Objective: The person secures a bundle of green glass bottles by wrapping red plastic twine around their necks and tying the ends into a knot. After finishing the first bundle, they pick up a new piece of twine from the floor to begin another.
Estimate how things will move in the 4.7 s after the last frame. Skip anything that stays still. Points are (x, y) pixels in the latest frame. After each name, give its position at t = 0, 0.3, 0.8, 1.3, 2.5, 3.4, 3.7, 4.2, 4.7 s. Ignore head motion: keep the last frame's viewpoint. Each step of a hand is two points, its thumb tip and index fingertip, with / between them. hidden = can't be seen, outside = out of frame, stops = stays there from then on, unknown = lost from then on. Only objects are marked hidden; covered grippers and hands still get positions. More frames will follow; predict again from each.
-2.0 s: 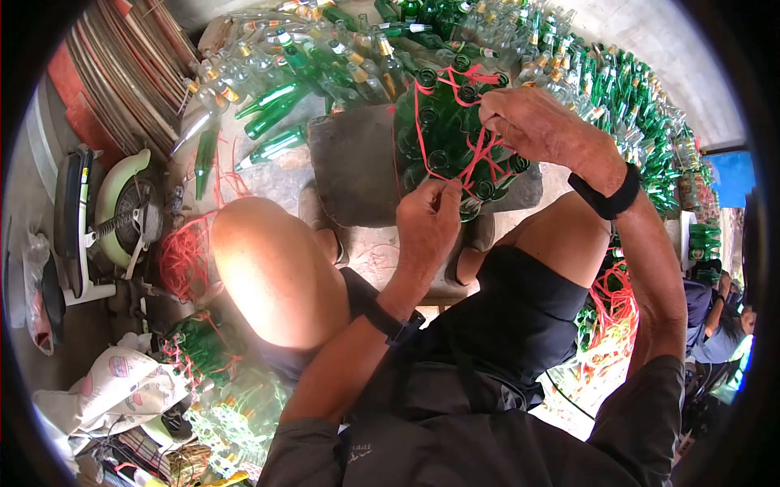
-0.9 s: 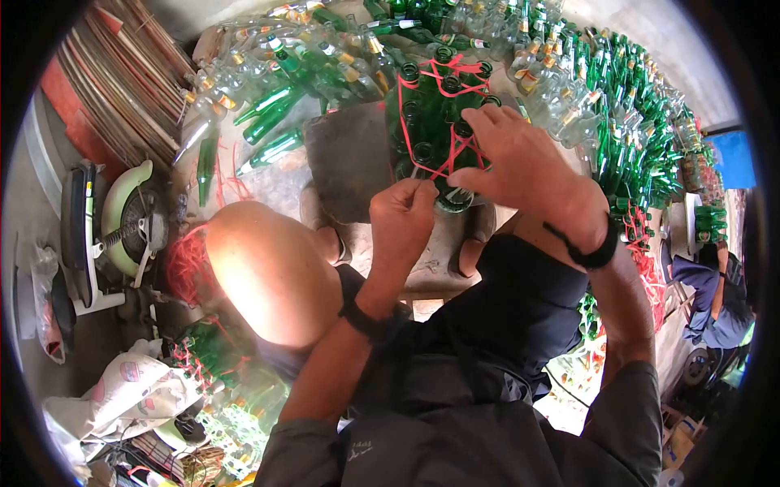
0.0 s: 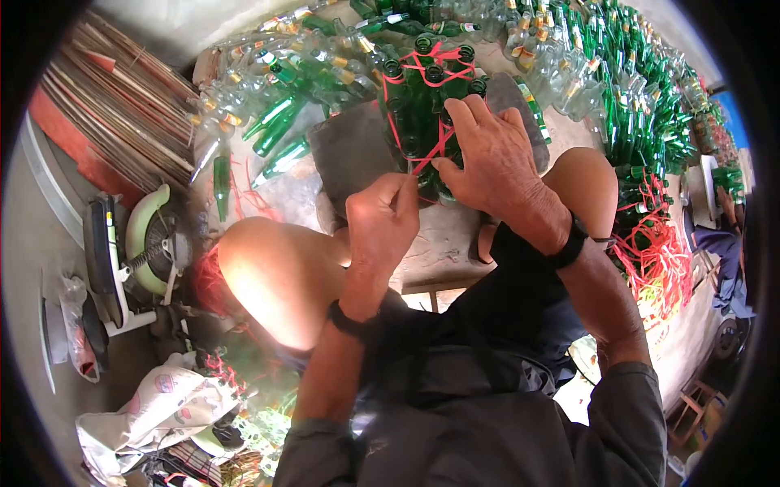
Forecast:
left hand: (410, 181)/(410, 185) (413, 160)/(403, 172) (408, 123)/(411, 124) (394, 131)/(394, 129) (439, 160)/(444, 159) (437, 156)/(440, 153) (435, 150)/(438, 153) (430, 148)/(432, 164) (428, 151)/(428, 169)
right hand: (449, 160)/(454, 106) (448, 162)/(453, 108) (450, 151)/(458, 125) (454, 156)/(462, 128) (498, 135)/(494, 119) (503, 110)/(482, 98) (469, 131)/(452, 131) (480, 136)/(439, 147) (483, 141)/(442, 152)

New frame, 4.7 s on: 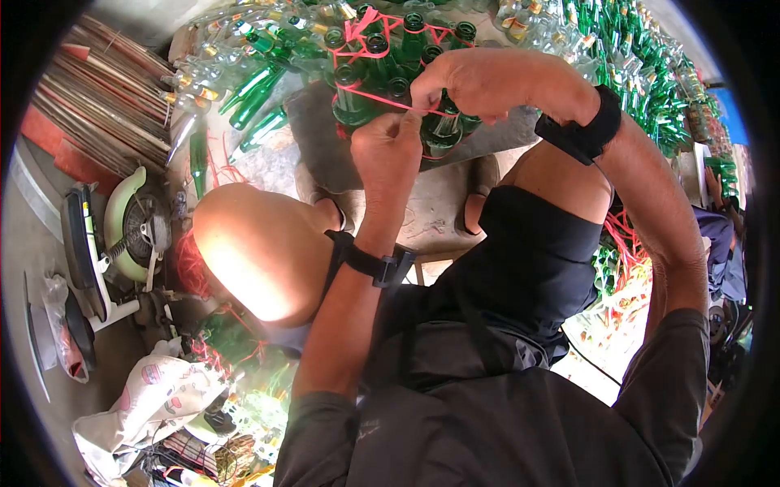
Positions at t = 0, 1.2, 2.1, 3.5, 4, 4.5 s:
red plastic binding twine: (417, 111) (430, 105) (435, 91) (429, 95) (419, 103) (409, 102)
left hand: (413, 114)/(413, 133) (423, 110)/(423, 135) (422, 113)/(431, 116) (418, 119)/(431, 129) (407, 121)/(418, 121) (395, 125)/(401, 124)
right hand: (476, 103)/(429, 114) (472, 74)/(468, 68) (462, 38)/(451, 40) (442, 41)/(440, 48) (426, 97)/(438, 57) (430, 94)/(433, 59)

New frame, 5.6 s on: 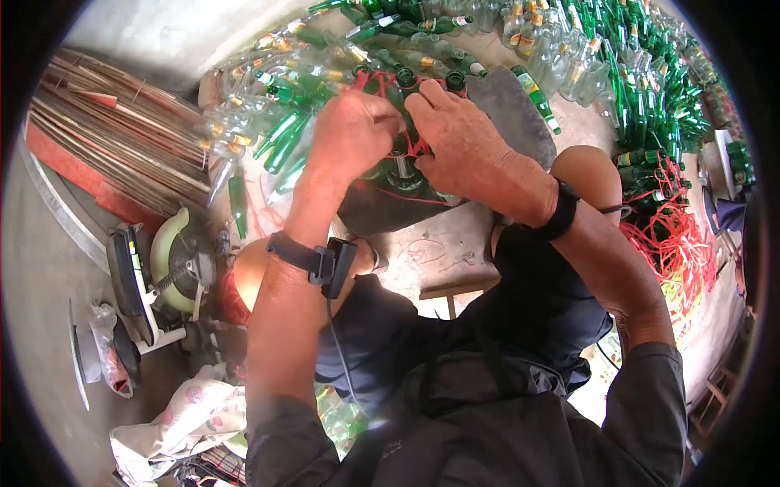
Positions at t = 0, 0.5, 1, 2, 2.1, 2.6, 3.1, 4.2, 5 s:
bundle of green glass bottles: (408, 131) (406, 137) (394, 140) (334, 160) stops
red plastic binding twine: (413, 145) (416, 147) (413, 148) (375, 153) (373, 154) (374, 152) (383, 148) (382, 131) (378, 129)
left hand: (391, 122)/(395, 120) (380, 143)/(378, 138) (373, 155)/(375, 150) (379, 155)/(385, 162) (376, 154)/(385, 164) (377, 155)/(386, 172) (381, 153)/(389, 159) (381, 149)/(393, 140) (382, 144)/(390, 133)
right hand: (429, 146)/(417, 117) (427, 151)/(422, 118) (425, 151)/(420, 118) (383, 142)/(382, 150) (381, 147)/(382, 154) (386, 144)/(395, 138) (409, 123)/(403, 120) (381, 89)/(375, 85) (373, 86)/(363, 87)

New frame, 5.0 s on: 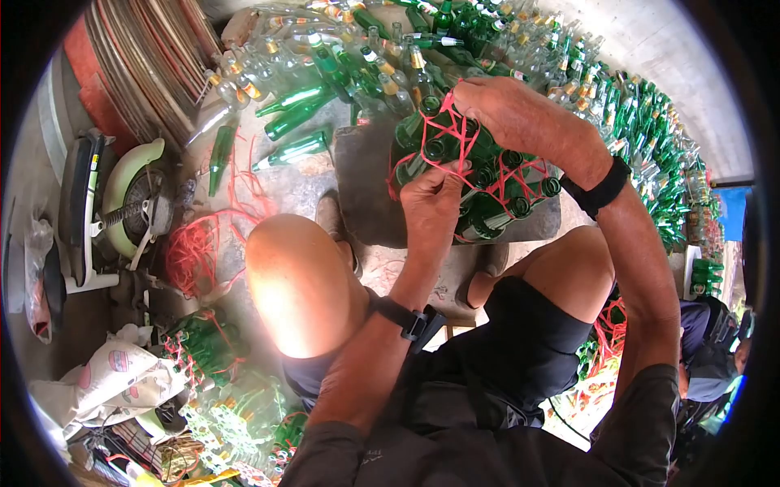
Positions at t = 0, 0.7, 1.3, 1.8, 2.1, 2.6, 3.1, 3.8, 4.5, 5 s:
bundle of green glass bottles: (475, 166) (475, 166) (475, 166) (475, 166) (475, 166) (477, 173) (457, 178) (433, 175) (447, 168) (462, 172)
red plastic binding twine: (463, 152) (461, 152) (458, 153) (457, 153) (456, 153) (452, 156) (448, 163) (431, 155) (429, 156) (451, 168)
left hand: (458, 168)/(467, 160) (459, 173)/(469, 168) (459, 169)/(467, 167) (456, 172)/(458, 165) (447, 175)/(454, 175) (441, 175)/(437, 192) (435, 182)/(443, 187) (437, 188)/(439, 190) (432, 191)/(441, 189) (431, 192)/(435, 189)
right hand: (482, 112)/(473, 107) (472, 105)/(468, 104) (474, 107)/(461, 110) (474, 113)/(461, 116) (487, 130)/(478, 125) (466, 171)/(475, 128) (470, 164)/(465, 111) (464, 179)/(442, 163) (459, 182)/(445, 174) (483, 154)/(459, 145)

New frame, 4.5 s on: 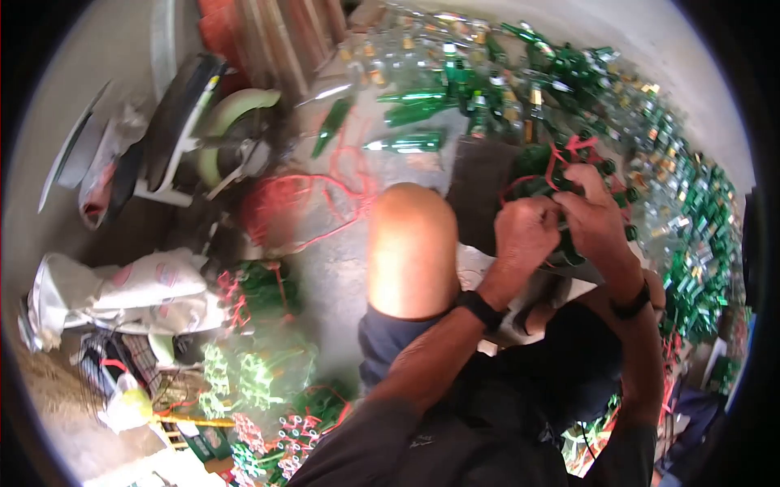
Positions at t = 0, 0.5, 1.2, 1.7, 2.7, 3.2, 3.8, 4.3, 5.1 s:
red plastic binding twine: (555, 178) (566, 192) (567, 193) (568, 192) (570, 190) (571, 190) (585, 195) (590, 204) (545, 220)
left hand: (550, 206)/(556, 207) (546, 207)/(549, 207) (541, 202)/(543, 204) (544, 202)/(545, 202) (540, 200)/(540, 200) (541, 205)/(541, 204) (537, 202)/(537, 202) (537, 201)/(537, 202) (316, 185)/(324, 188)
right hand: (571, 205)/(564, 195) (592, 188)/(579, 175) (592, 193)/(583, 180) (597, 193)/(586, 181) (596, 186)/(599, 183) (607, 160)/(604, 162) (622, 156)/(615, 156) (612, 205)/(608, 206) (522, 243)/(524, 240)

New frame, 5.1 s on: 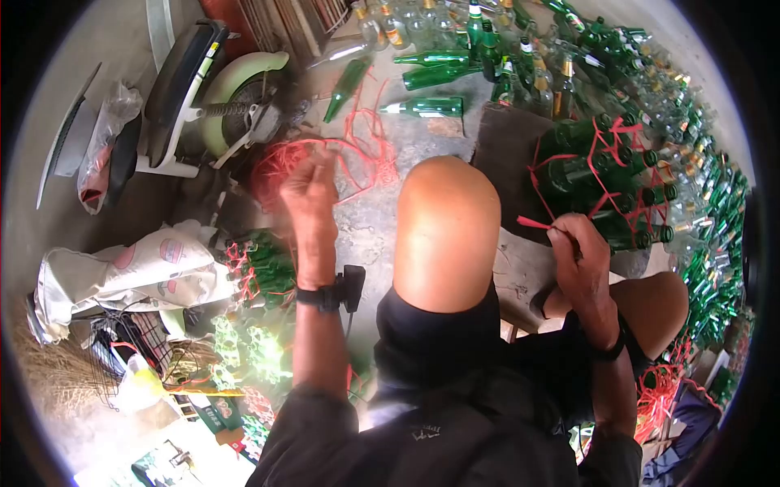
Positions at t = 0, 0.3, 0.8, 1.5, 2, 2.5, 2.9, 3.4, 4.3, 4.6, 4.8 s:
red plastic binding twine: (583, 209) (551, 213) (546, 211) (542, 205) stops
long red plastic twine strand: (351, 196) (351, 196) (351, 196) (329, 152) (286, 121) (214, 156) (180, 201) (189, 252) (290, 212) (313, 193) (321, 178)
left hand: (327, 154)/(336, 157) (353, 185)/(350, 181) (379, 200)/(379, 187) (384, 207)/(383, 196) (353, 207)/(351, 202) (173, 226)/(162, 216) (129, 299)/(106, 291) (112, 343)/(94, 341) (291, 233)/(296, 226) (326, 217)/(326, 219) (349, 212)/(347, 210)

